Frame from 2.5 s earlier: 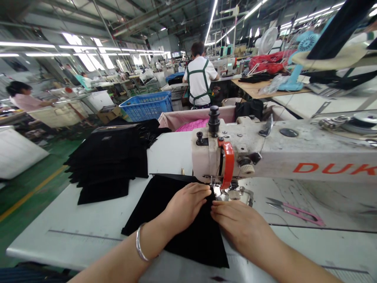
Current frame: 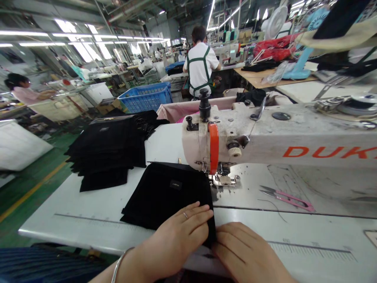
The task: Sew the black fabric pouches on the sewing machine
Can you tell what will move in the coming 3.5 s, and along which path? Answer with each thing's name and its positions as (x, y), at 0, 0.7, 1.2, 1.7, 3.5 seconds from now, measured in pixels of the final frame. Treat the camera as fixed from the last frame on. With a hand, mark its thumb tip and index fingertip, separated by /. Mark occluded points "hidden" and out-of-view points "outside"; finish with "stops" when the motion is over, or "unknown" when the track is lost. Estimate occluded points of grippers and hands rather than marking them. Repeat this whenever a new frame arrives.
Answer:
black fabric pouch: (171, 200) (171, 187) (172, 186) (172, 178) hidden
left hand: (202, 237)/(212, 232) (202, 218)/(211, 215) (206, 225)/(215, 223) (204, 216)/(210, 216) unknown
right hand: (219, 249)/(211, 252) (219, 232)/(208, 232) (221, 236)/(211, 235) (218, 226)/(207, 218) (228, 189)/(226, 189)

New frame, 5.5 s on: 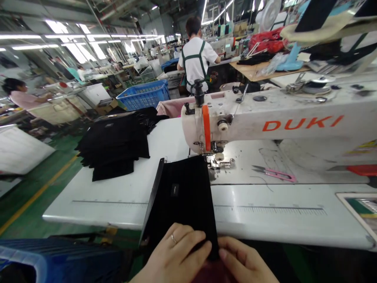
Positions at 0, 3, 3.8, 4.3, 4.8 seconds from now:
black fabric pouch: (181, 206) (182, 169) (180, 146) (179, 141) (176, 158)
left hand: (204, 257)/(211, 248) (202, 203)/(208, 202) (201, 167)/(206, 168) (201, 159)/(207, 160) unknown

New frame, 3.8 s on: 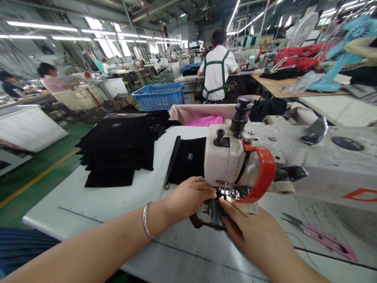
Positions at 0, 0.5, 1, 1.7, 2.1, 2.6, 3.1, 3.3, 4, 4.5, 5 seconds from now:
black fabric pouch: (190, 164) (190, 158) (184, 179) (173, 222) (178, 238) (179, 228) (182, 210) (183, 197) (186, 169) (183, 178) (183, 171)
left hand: (212, 197)/(218, 199) (213, 187)/(220, 189) unknown
right hand: (229, 217)/(221, 202) (230, 213)/(223, 204) (243, 209)/(241, 210) (239, 212)/(232, 209) (232, 225)/(220, 219) (251, 275)/outside (238, 238)/(220, 235) (238, 230)/(219, 225) (239, 207)/(237, 208) (231, 216)/(224, 213) (233, 209)/(224, 200)

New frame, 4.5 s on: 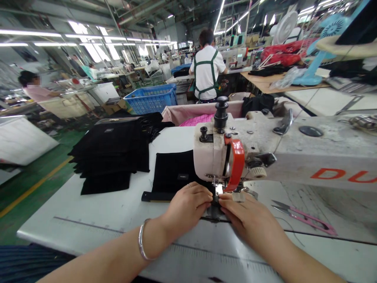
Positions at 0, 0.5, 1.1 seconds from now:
left hand: (211, 202)/(216, 202) (211, 191)/(214, 193) (210, 190)/(213, 192)
right hand: (226, 208)/(219, 206) (228, 202)/(219, 194) (228, 202)/(217, 193)

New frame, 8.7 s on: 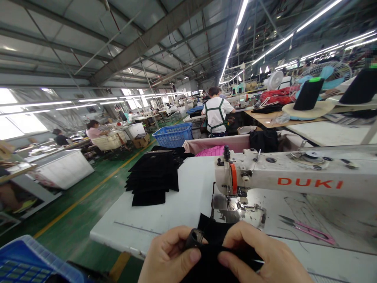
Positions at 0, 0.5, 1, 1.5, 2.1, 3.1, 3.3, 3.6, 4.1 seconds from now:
black fabric pouch: (221, 252) (178, 259) (194, 214) (201, 222) (202, 223) (203, 220) (202, 218) stops
hinged metal seam guide: (259, 220) (259, 220) (259, 220) (259, 220) (259, 220) (259, 220) (259, 220) (245, 211) (245, 203)
left hand: (203, 251)/(203, 245) (197, 234)/(198, 236) unknown

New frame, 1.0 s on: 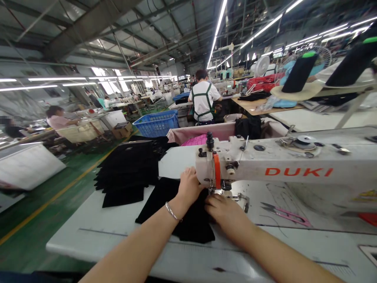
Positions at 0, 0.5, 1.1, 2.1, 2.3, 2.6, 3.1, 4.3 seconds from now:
black fabric pouch: (176, 211) (183, 219) (184, 220) (184, 218) (183, 215) (183, 214) (182, 213) (184, 200)
hinged metal seam guide: (245, 203) (245, 203) (245, 203) (245, 203) (245, 203) (229, 203) (229, 196) (229, 196)
right hand: (212, 213)/(206, 215) (222, 218)/(211, 218) (222, 219)/(211, 220) (229, 247)/(211, 243) (240, 252)/(217, 245) (233, 205)/(230, 202) (228, 263)/(218, 256) (227, 250)/(219, 251)

